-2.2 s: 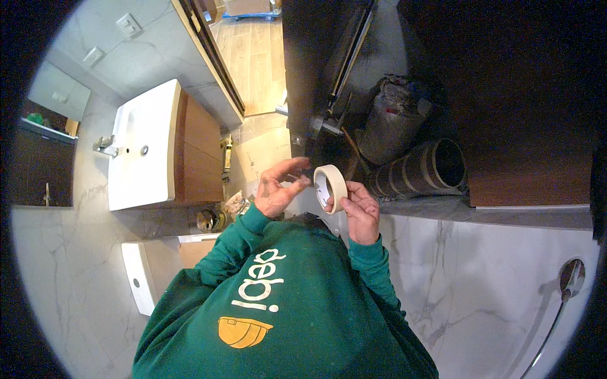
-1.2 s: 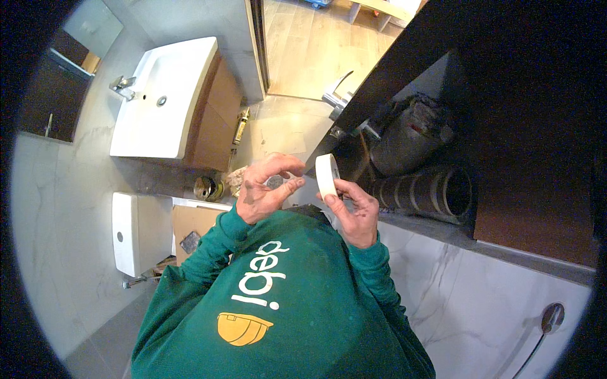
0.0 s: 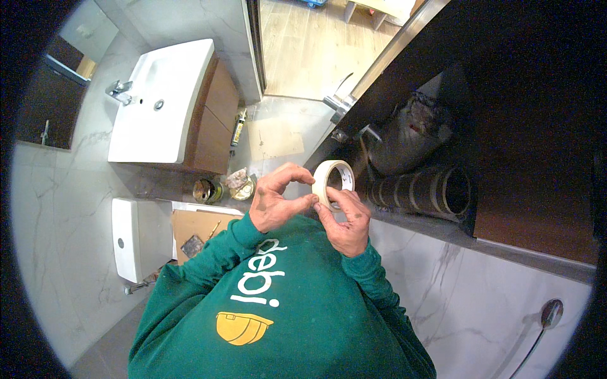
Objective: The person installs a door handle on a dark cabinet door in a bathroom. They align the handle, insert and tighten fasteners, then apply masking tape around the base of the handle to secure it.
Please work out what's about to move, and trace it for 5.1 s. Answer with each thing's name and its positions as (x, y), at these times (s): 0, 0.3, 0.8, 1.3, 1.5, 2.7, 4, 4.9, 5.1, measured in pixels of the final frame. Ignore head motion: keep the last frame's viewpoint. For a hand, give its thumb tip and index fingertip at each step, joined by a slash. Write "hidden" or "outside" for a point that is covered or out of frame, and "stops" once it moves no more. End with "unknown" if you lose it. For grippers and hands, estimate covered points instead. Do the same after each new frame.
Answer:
roll of masking tape: (334, 183) (337, 185) (340, 190) (336, 197) (332, 202) (322, 197) (354, 152) (380, 139) (380, 144)
piece of masking tape: hidden hidden hidden hidden hidden (310, 191) (329, 161) (344, 135) (344, 133)
left hand: (313, 198)/(310, 181) (318, 199)/(316, 185) (316, 194)/(315, 183) (322, 203)/(316, 202) (318, 199)/(315, 202) (311, 184)/(311, 188) (322, 162)/(324, 159) (341, 135)/(341, 138) (340, 134)/(341, 135)
right hand: (320, 204)/(326, 188) (324, 204)/(331, 189) (325, 211)/(332, 196) (331, 206)/(336, 183) (327, 202)/(326, 186) (312, 191)/(314, 186) (330, 163)/(335, 160) (354, 146)/(367, 129) (354, 145)/(365, 126)

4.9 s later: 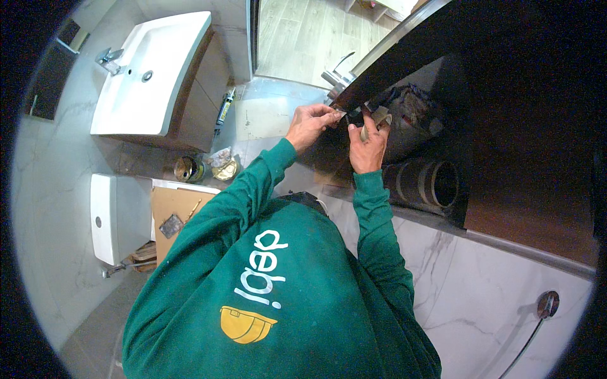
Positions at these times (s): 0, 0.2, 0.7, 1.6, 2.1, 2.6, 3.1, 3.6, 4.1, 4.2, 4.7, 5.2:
roll of masking tape: (377, 122) (377, 127) (375, 123) (375, 125) (376, 123) (380, 118) (378, 117) (378, 117) (369, 144) (350, 156) (339, 173) (338, 184)
piece of masking tape: (340, 115) (340, 113) (338, 111) (336, 109) (336, 110) (338, 112) (336, 111) (336, 108) (331, 105) stops
left hand: (338, 114)/(337, 117) (337, 113)/(337, 115) (337, 112)/(336, 115) (340, 108)/(335, 119) (327, 113)/(325, 116) (333, 111)/(330, 113) (331, 111)/(329, 112) (333, 116)/(327, 111) (314, 128)/(310, 119) (315, 140)/(313, 128) (332, 166)/(334, 159) (322, 171)/(321, 161)
right hand: (350, 127)/(364, 111) (350, 125)/(363, 108) (347, 126)/(361, 108) (346, 127)/(360, 108) (345, 122)/(359, 106) (341, 115)/(365, 104) (340, 118)/(364, 105) (340, 118)/(362, 105) (355, 145)/(369, 125) (348, 166)/(366, 139) (337, 183)/(350, 155) (328, 177)/(325, 172)

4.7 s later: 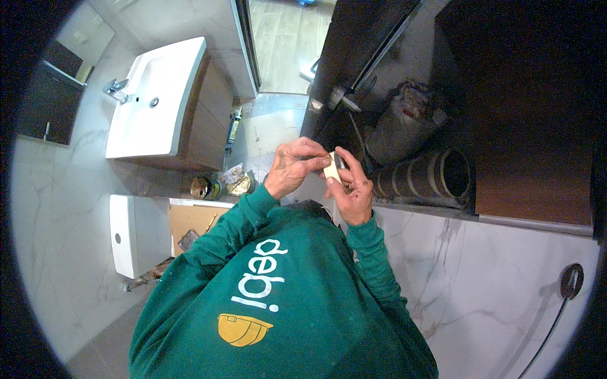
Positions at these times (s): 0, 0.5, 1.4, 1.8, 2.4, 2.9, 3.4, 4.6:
roll of masking tape: (333, 169) (335, 181) (354, 121) (358, 119) (362, 112) stops
piece of masking tape: hidden (317, 173) (310, 133) (324, 126) (328, 114) stops
left hand: (325, 163)/(326, 156) (317, 169)/(315, 160) (281, 118)/(310, 124) (300, 118)/(310, 119) (321, 117)/(327, 119) stops
right hand: (332, 179)/(341, 149) (325, 175)/(323, 171) (324, 134)/(330, 124) (328, 127)/(333, 125) (332, 117)/(335, 115) (330, 117)/(335, 115) (329, 117)/(334, 115) (326, 113)/(333, 115)

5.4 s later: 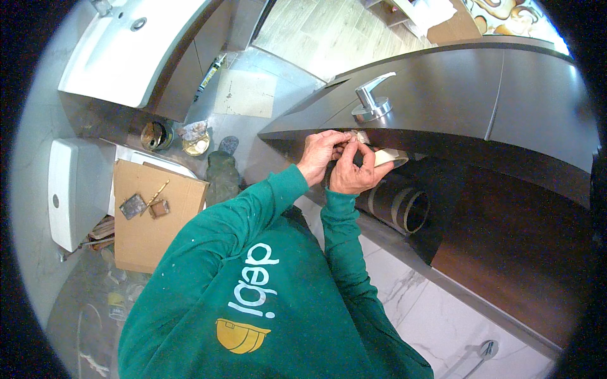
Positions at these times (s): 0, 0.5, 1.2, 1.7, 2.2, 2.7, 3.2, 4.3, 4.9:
roll of masking tape: (390, 158) (390, 158) (389, 159) (392, 158) (392, 159) (390, 160) (393, 175) (395, 160) (396, 160)
piece of masking tape: (355, 135) (355, 136) (355, 136) (357, 138) (355, 139) (354, 143) (355, 160) (357, 136) (358, 137)
right hand: (355, 139)/(359, 143) (355, 136)/(358, 144) (357, 133)/(359, 147) (358, 139)/(363, 147) (359, 140)/(364, 145) (356, 144)/(361, 148) (359, 162)/(363, 166) (356, 141)/(363, 143) (358, 138)/(362, 143)

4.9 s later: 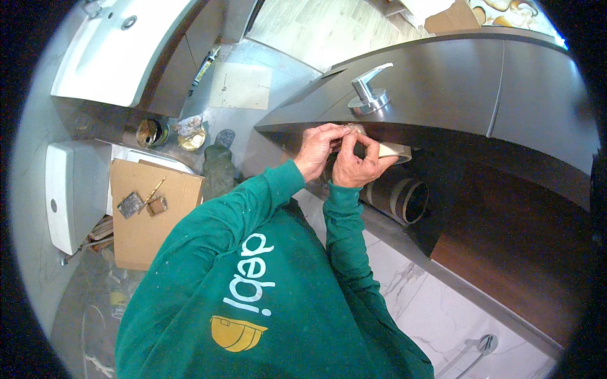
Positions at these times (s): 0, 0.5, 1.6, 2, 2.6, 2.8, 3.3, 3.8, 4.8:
roll of masking tape: (394, 153) (394, 152) (389, 153) (395, 161) (387, 174) (385, 182) (381, 185) (370, 176) (329, 185)
piece of masking tape: (355, 129) (355, 129) (356, 130) (356, 130) (354, 131) (349, 125) (351, 123) (365, 136) (365, 137)
left hand: (344, 128)/(349, 130) (343, 128)/(349, 130) (346, 126)/(349, 129) (345, 126)/(348, 132) (332, 131)/(329, 127) (329, 123)/(327, 117) (329, 118)/(323, 111) (343, 124)/(339, 117) (325, 172)/(326, 162)
right hand: (354, 130)/(359, 135) (354, 129)/(359, 135) (359, 139)/(365, 141) (370, 148)/(373, 149) (369, 161)/(371, 161) (367, 169)/(369, 169) (364, 171)/(366, 170) (361, 173)/(361, 164) (329, 179)/(326, 169)

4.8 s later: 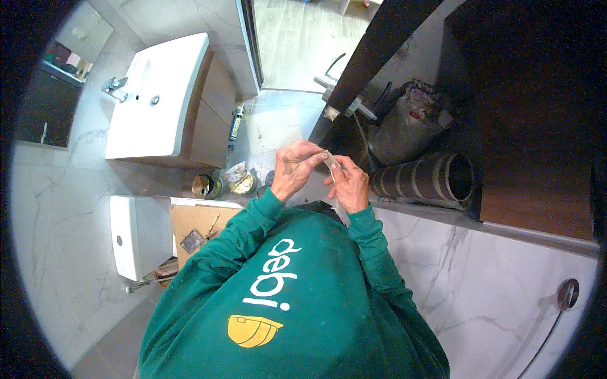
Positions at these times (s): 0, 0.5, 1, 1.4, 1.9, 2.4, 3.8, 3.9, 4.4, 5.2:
roll of masking tape: (334, 169) (332, 172) (354, 144) (359, 135) (337, 144) (331, 146) (388, 106) (388, 104) (358, 80) (347, 71)
dark door with chrome handle: (350, 87) (350, 87) (350, 87) (350, 87) (350, 87) (350, 87) (350, 79) (347, 77) (316, 53) (305, 43)
piece of masking tape: hidden (318, 160) (325, 126) (329, 119) (320, 139) (315, 131) (298, 119) (294, 115) (283, 102) (284, 77)
left hand: (322, 157)/(321, 149) (319, 162)/(317, 162) (327, 128)/(321, 122) (324, 120)/(313, 124) (273, 112)/(310, 113) (288, 120)/(304, 119) (297, 118)/(296, 118) (292, 117)/(291, 116) (279, 105)/(278, 105) (282, 81)/(280, 77)
right hand: (332, 164)/(330, 158) (322, 165)/(322, 163) (345, 138)/(347, 128) (337, 119)/(338, 121) (326, 130)/(318, 132) (319, 136)/(316, 135) (358, 109)/(358, 98) (356, 107)/(355, 97) (327, 86)/(328, 76) (319, 78)/(320, 68)

